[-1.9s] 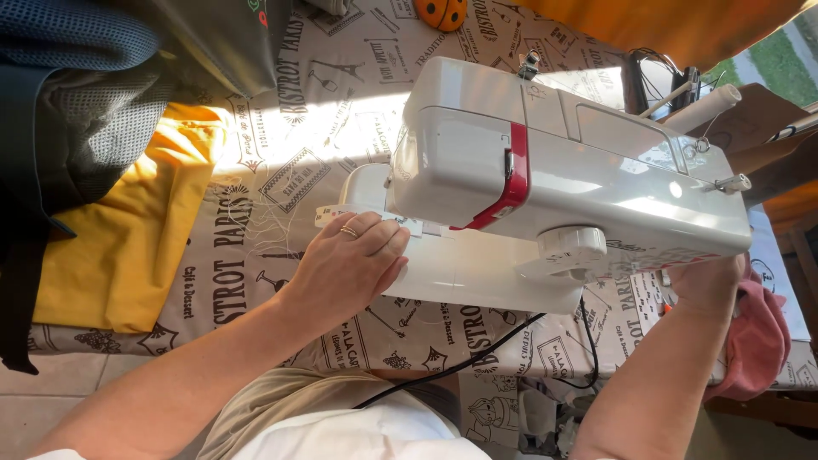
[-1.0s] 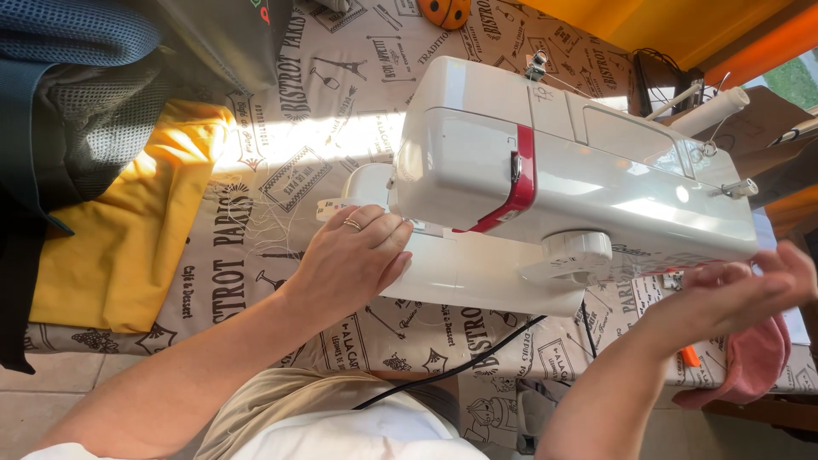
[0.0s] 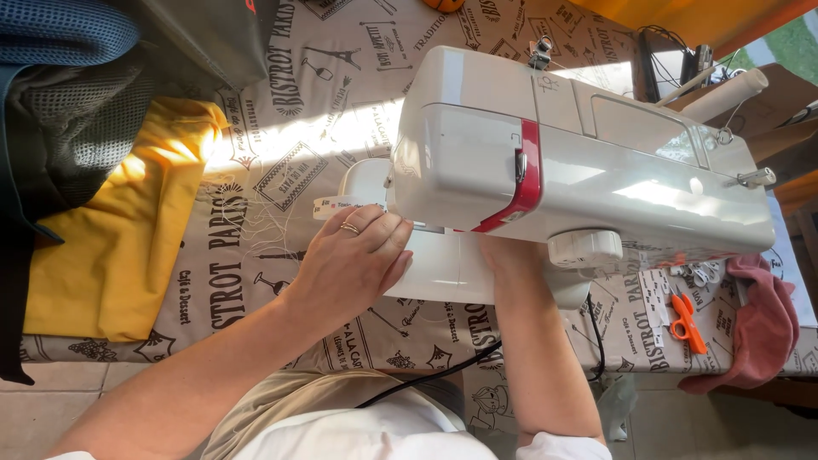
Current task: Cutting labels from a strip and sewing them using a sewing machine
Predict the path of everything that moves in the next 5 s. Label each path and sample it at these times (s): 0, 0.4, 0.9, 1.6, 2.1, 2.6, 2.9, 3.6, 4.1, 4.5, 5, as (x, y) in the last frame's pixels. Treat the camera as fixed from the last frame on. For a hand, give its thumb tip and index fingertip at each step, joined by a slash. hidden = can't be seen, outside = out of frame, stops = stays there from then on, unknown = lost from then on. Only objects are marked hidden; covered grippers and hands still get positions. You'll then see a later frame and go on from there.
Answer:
right hand: (464, 187)/(465, 178) (638, 312)/(630, 308) (717, 212)/(745, 204) (714, 205)/(723, 207) (721, 204)/(709, 210) (795, 194)/(747, 204) (685, 274)/(690, 277) (552, 272)/(586, 274) (556, 283)/(560, 280) (558, 284)/(560, 280) (440, 260)/(440, 240)

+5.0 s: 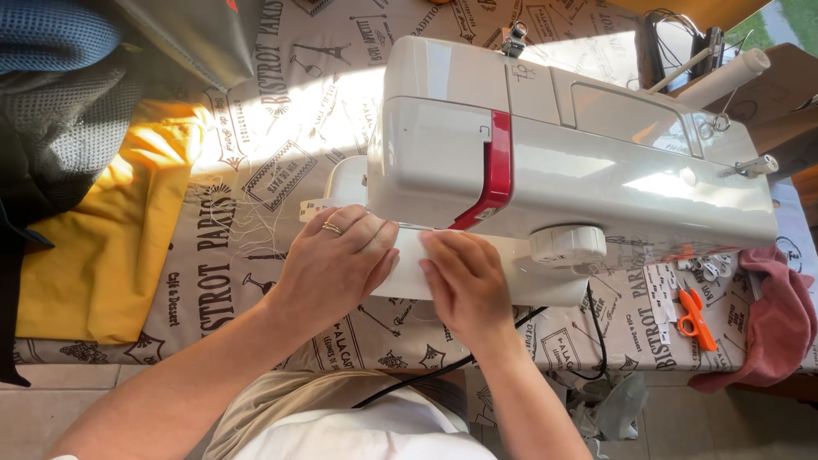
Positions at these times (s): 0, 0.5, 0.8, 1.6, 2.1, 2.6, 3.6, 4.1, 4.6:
orange thread snips: (695, 319) (695, 319) (695, 319) (695, 319) (695, 319) (695, 319) (745, 323) (439, 345) (334, 328)
short white printed label: (320, 208) (321, 204) (319, 202) (319, 201) (319, 204) hidden hidden (294, 266) (298, 267)
left hand: (395, 251)/(390, 233) (393, 252)/(382, 229) (391, 252)/(377, 227) (394, 256)/(378, 224) (393, 256)/(378, 225) (376, 230)/(365, 217) (329, 210)/(325, 215) (311, 237)/(299, 251) (307, 263)/(304, 267)
right hand: (428, 260)/(427, 240) (408, 254)/(410, 228) (430, 263)/(427, 242) (565, 289)/(560, 276) (477, 230)/(463, 240) (473, 259)/(462, 247) (726, 326)/(730, 314) (445, 334)/(434, 299) (338, 275)/(307, 280)

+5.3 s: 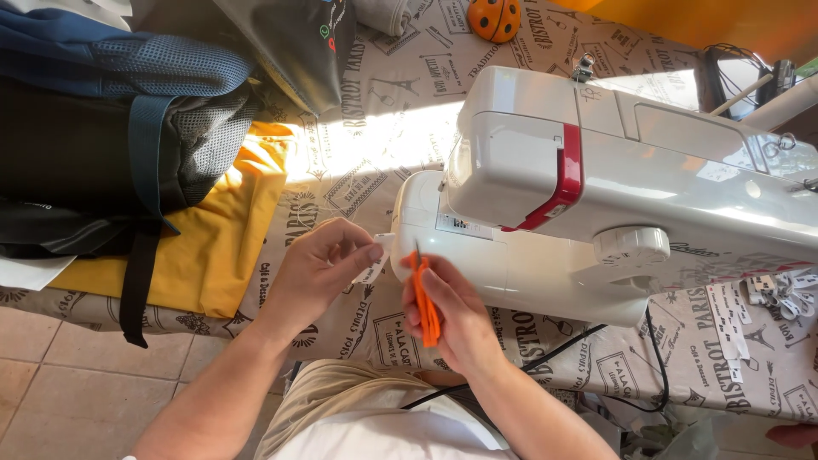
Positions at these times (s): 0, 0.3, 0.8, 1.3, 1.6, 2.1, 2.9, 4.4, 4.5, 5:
orange thread snips: (424, 300) (452, 285) (463, 294) (452, 348) (459, 315) (449, 313) (448, 312) (446, 303) (447, 303) (460, 313)
short white printed label: (374, 262) (405, 298) (402, 293) (416, 291) (418, 288) (419, 288) (423, 291) (419, 305) stops
left hand: (381, 253)/(377, 259) (401, 285)/(396, 282) (402, 273)/(401, 271) (416, 307)/(429, 297) (416, 304)/(424, 300) (414, 309)/(428, 293) (409, 307)/(423, 292) (420, 294)/(423, 300) (420, 295)/(424, 301) (420, 295)/(428, 293)
right hand: (419, 273)/(402, 263) (418, 279)/(442, 255) (426, 286)/(453, 272) (428, 315)/(442, 314) (437, 324)/(460, 287) (429, 320)/(452, 284) (432, 315)/(443, 292) (438, 312)/(432, 304) (439, 310)/(434, 306) (437, 324)/(456, 282)

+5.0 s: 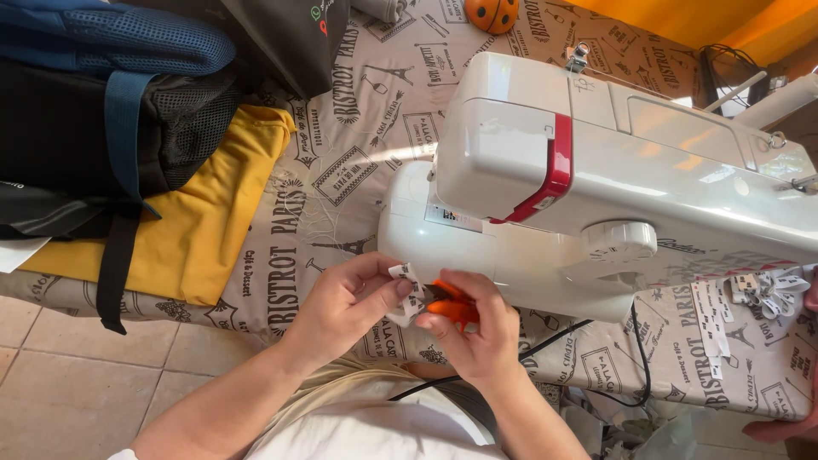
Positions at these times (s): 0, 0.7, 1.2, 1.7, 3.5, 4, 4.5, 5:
orange thread snips: (447, 304) (439, 303) (438, 298) (443, 301) (786, 336) stops
short white printed label: (408, 294) (397, 308) (398, 308) (402, 303) hidden hidden hidden hidden
long white printed label strip: (709, 319) (709, 319) (709, 319) (709, 319) (709, 319) (709, 319) outside outside
left hand: (409, 286)/(416, 285) (403, 282)/(391, 309) (408, 280)/(399, 307) (408, 280)/(398, 304) unknown
right hand: (425, 316)/(446, 275) (419, 312)/(439, 282) (425, 305)/(441, 282) (422, 309)/(444, 280) (756, 319)/(772, 321) (702, 335)/(713, 337) (745, 328)/(744, 336) outside

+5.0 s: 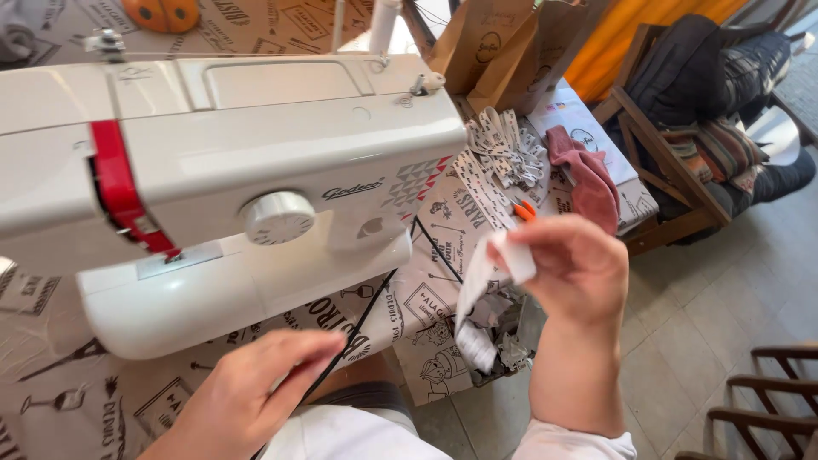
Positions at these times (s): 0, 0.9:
long white printed label strip: (476, 289) (345, 298)
left hand: (319, 370)/(340, 341) outside
right hand: (512, 272)/(514, 232) (443, 210)/(443, 199)

